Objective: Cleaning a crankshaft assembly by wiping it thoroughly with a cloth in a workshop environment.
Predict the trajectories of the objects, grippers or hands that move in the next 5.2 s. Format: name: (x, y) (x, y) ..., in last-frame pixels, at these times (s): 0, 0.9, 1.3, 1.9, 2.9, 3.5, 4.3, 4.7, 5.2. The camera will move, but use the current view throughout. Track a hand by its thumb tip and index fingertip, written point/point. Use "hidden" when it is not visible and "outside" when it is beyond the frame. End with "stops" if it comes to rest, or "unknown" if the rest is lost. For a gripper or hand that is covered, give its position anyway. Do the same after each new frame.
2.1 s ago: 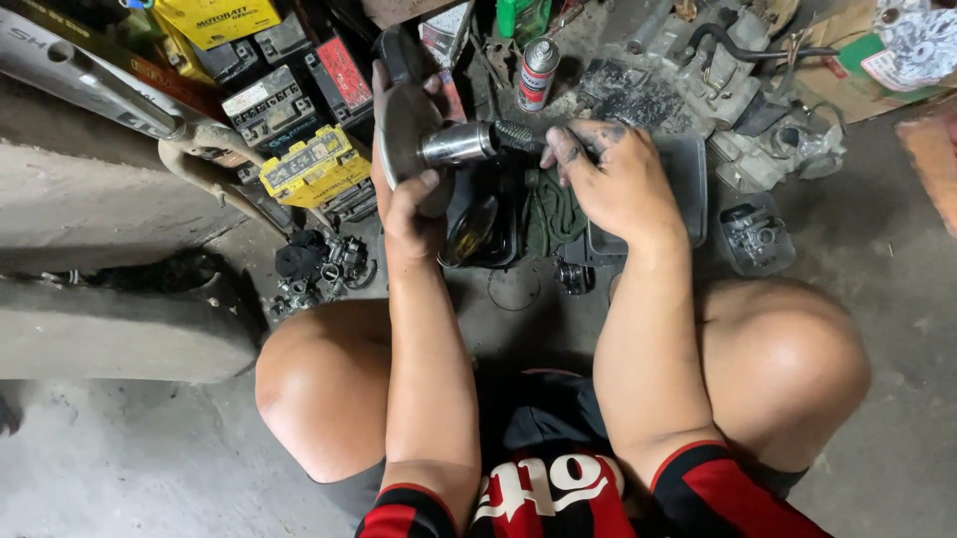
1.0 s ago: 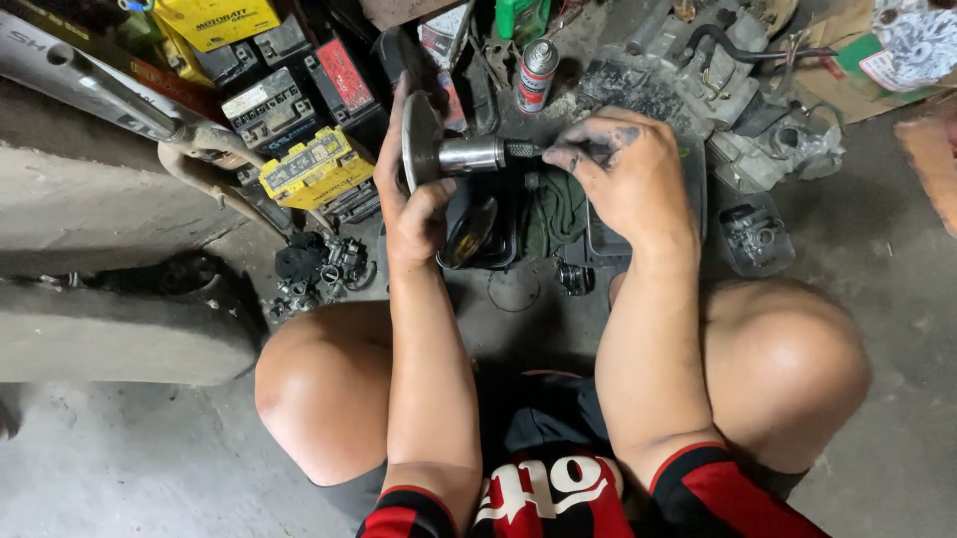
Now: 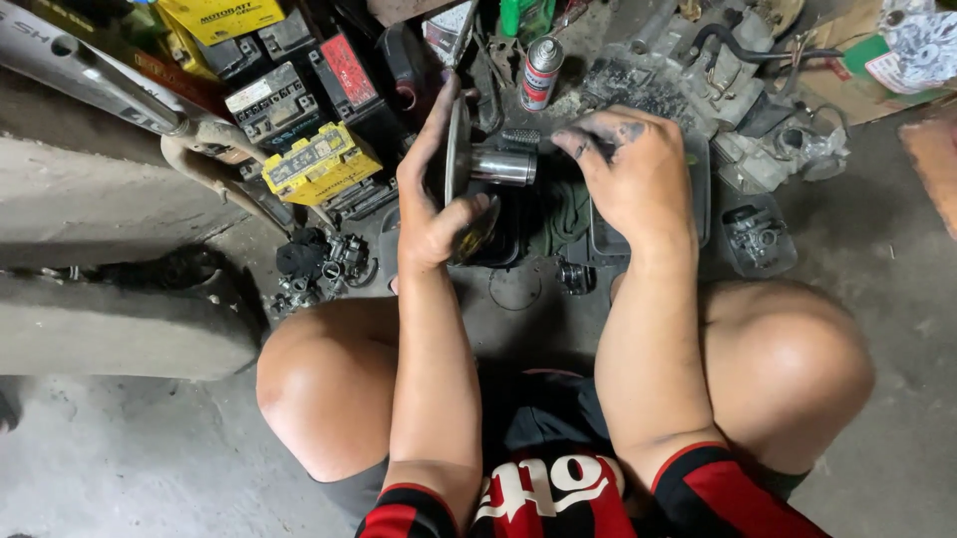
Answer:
metal pulley disc with shaft: (470, 158) (432, 148) (426, 145) (435, 144) (491, 192) (494, 185) (472, 181) (487, 186) (481, 187)
green-handled toothbrush: (547, 139) (548, 147) (547, 147) (563, 139) (509, 184) (551, 132) (546, 133) (524, 170) (544, 154)
left hand: (479, 218)/(458, 85) (443, 201)/(404, 77) (441, 199)/(399, 77) (451, 199)/(408, 78) (429, 179)/(514, 130) (471, 208)/(502, 114) (430, 187)/(460, 84) (447, 194)/(484, 93) (443, 187)/(484, 96)
right hand: (564, 140)/(575, 133) (567, 151)/(565, 148) (563, 143)/(571, 142) (583, 141)/(598, 134) (517, 175)/(522, 176) (568, 133)/(574, 125) (564, 139)/(565, 128) (544, 166)/(536, 154) (570, 158)/(560, 145)

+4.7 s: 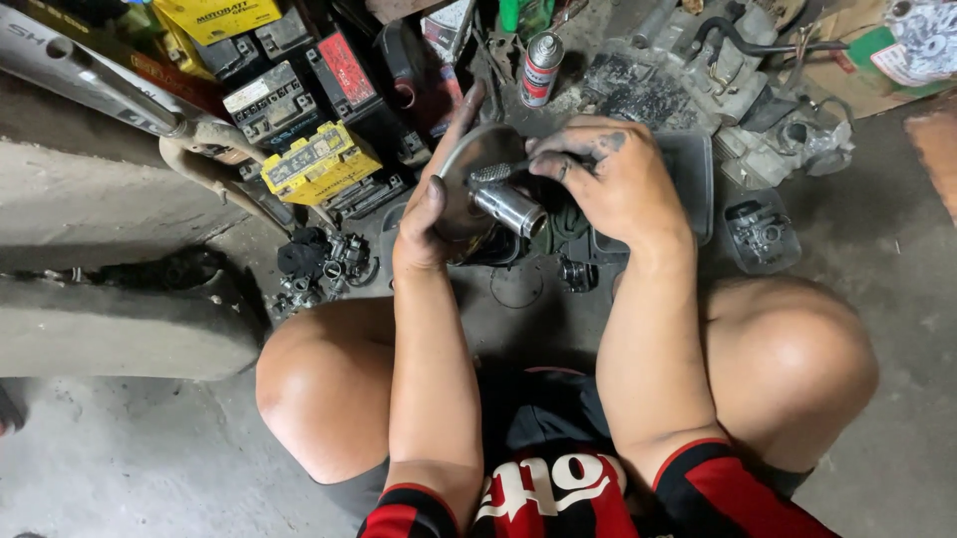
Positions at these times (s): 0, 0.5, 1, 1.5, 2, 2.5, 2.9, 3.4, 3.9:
metal pulley disc with shaft: (484, 185) (479, 186) (480, 183) (472, 173) (479, 177) (467, 174) (453, 172) (440, 163) (439, 153)
green-handled toothbrush: (522, 169) (541, 152) (540, 156) (532, 163) (535, 159) (527, 156) (524, 159) (506, 184) (470, 193)
left hand: (444, 193)/(481, 92) (440, 186)/(481, 95) (445, 193)/(478, 93) (443, 188)/(462, 83) (466, 195)/(471, 95) (415, 179)/(465, 82) (380, 159)/(461, 86) (369, 154)/(437, 82) (370, 174)/(410, 82)
right hand: (541, 164)/(534, 152) (568, 156)/(557, 143) (557, 160)/(556, 146) (554, 167)/(549, 155) (560, 163)/(551, 153) (551, 159)/(546, 152) (539, 164)/(537, 153) (525, 186)/(522, 174) (485, 203)/(487, 186)

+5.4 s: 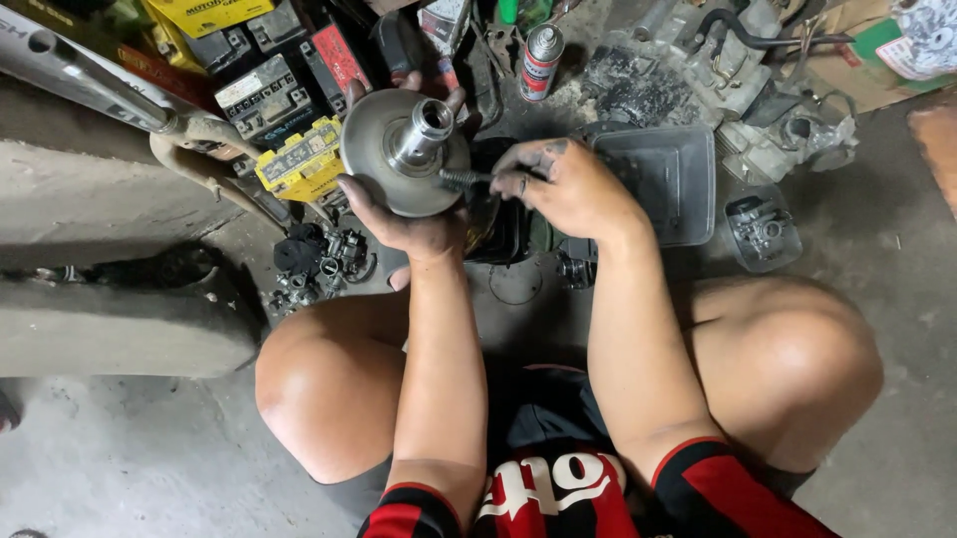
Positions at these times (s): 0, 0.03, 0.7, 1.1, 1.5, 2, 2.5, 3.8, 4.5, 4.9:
metal pulley disc with shaft: (407, 151) (408, 151) (409, 151) (411, 152) (425, 152) (431, 152) (453, 156) (413, 148) stops
green-handled toothbrush: (487, 178) (484, 185) (491, 156) (511, 145) (507, 146) (527, 124) (547, 98) (558, 198) (539, 233) (520, 239)
left hand: (342, 175)/(353, 89) (343, 175)/(356, 89) (339, 170)/(372, 83) (341, 168)/(376, 78) (356, 163)/(398, 75) (358, 161)/(410, 71) (389, 149)/(449, 67) (341, 160)/(379, 75) (341, 160)/(382, 78) (346, 160)/(388, 80)
right hand: (509, 187)/(495, 182) (507, 189)/(494, 184) (509, 167)/(502, 157) (529, 143)/(530, 137) (518, 148)/(519, 138) (536, 130)/(543, 120) (565, 112)/(567, 107) (550, 179)/(561, 179) (525, 205)/(532, 201) (522, 204)/(528, 178)

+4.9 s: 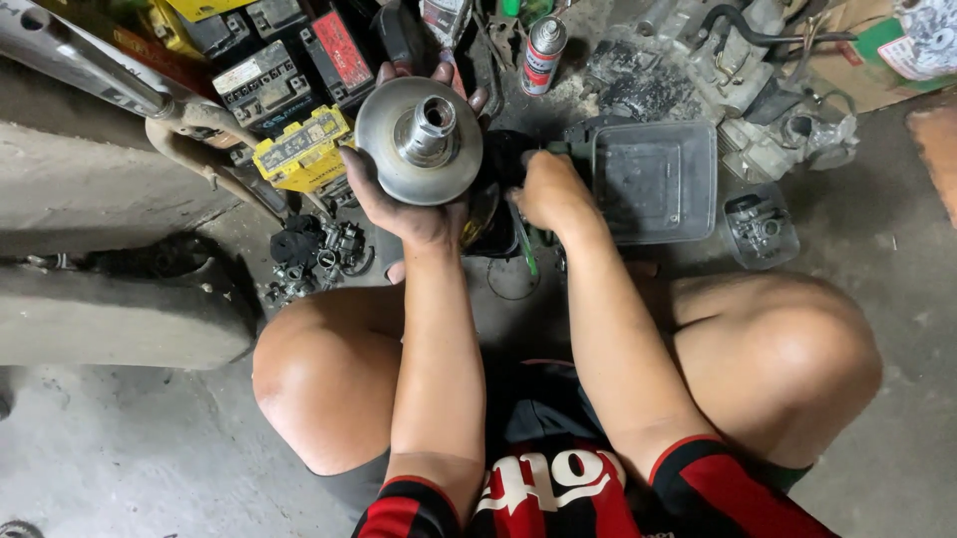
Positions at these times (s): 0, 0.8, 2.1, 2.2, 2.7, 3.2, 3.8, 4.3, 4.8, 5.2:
metal pulley disc with shaft: (420, 140) (422, 140) (430, 139) (431, 139) (439, 140) (444, 140) (445, 138) (461, 134) (472, 122) (471, 127)
green-handled toothbrush: (522, 233) (498, 251) stops
dark green cloth: (558, 149) (558, 149) (558, 149) (558, 149) (558, 149) (545, 208) (553, 141) (555, 89) (532, 138) (540, 143)
long-nose pliers: hidden hidden (621, 150) (619, 153) (605, 171) (615, 137) stops
left hand: (345, 151)/(390, 70) (347, 147)/(396, 69) (354, 144)/(405, 69) (357, 142)/(408, 66) (362, 137)/(422, 64) (371, 135)/(428, 63) (376, 133)/(432, 65) (416, 128)/(435, 63) (481, 135)/(468, 65) (473, 132)/(465, 67)
right hand: (521, 200)/(527, 174) (562, 190)/(554, 191) (630, 172)/(640, 169) (626, 178)/(639, 171) (619, 193)/(623, 189) (552, 175)/(571, 163) (561, 154)/(571, 151) (578, 110)/(598, 70) (530, 175)/(517, 129) (545, 135)/(541, 87)

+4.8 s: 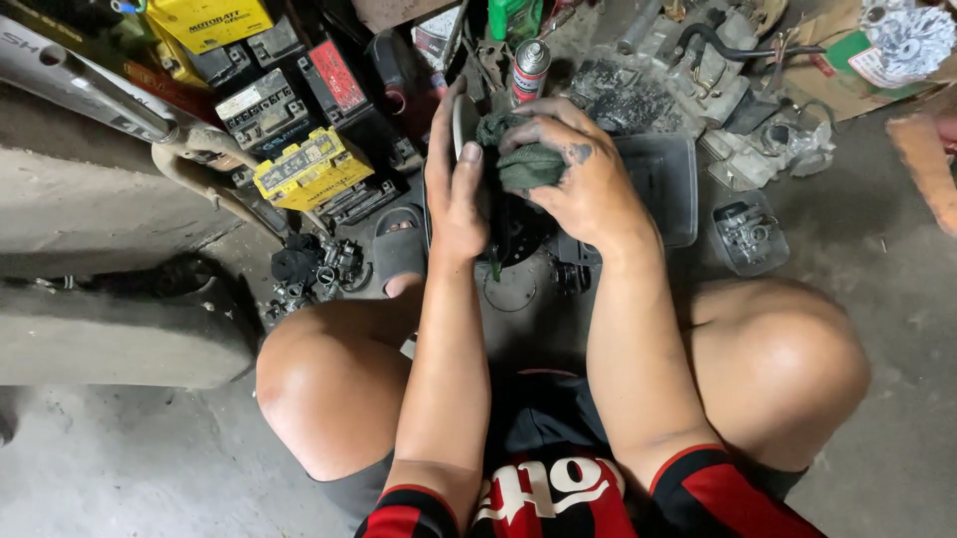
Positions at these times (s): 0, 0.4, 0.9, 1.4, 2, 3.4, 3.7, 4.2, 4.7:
metal pulley disc with shaft: (467, 140) (466, 145) (467, 149) (465, 151) (463, 150) (470, 154) (476, 152) (484, 144) (487, 144)
dark green cloth: (523, 154) (534, 160) hidden (518, 153) hidden (547, 136) (549, 131) (510, 137) (525, 162)
left hand: (475, 153)/(462, 89) (468, 150)/(460, 90) (458, 148)/(445, 89) (457, 156)/(445, 91) (453, 153)/(438, 90) (466, 159)/(451, 93) (484, 157)/(457, 96) (498, 170)/(478, 95) (496, 164)/(480, 92)
right hand: (523, 189)/(509, 146) (536, 151)/(531, 107) (625, 100)/(615, 85) (543, 166)/(551, 120) (588, 140)/(637, 124) (604, 161)/(618, 66) (587, 176)/(605, 88) (533, 163)/(574, 100) (531, 172)/(518, 133)

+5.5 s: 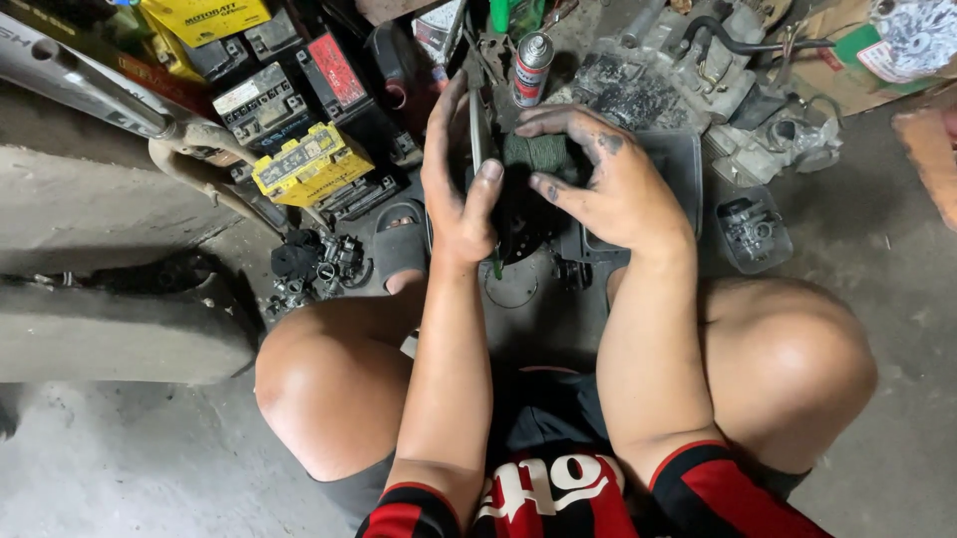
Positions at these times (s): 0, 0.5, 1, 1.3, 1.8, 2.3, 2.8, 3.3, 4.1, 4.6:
dark green cloth: (541, 158) (537, 159) (537, 158) (532, 183) (538, 177) (539, 166) (546, 161) (529, 173) stops
left hand: (499, 172)/(460, 83) (501, 175)/(458, 84) (502, 174)/(462, 85) (501, 174)/(484, 90) (498, 171)/(492, 90) (488, 170)/(485, 85) (502, 187)/(491, 88) (458, 161)/(477, 85) (493, 189)/(481, 82) (419, 159)/(458, 75)
right hand: (542, 189)/(528, 138) (544, 188)/(518, 130) (540, 186)/(532, 134) (542, 197)/(539, 136) (534, 192)/(527, 144) (520, 196)/(520, 146) (523, 168)/(534, 136) (511, 199)/(502, 150) (508, 191)/(515, 137) (506, 198)/(502, 150)

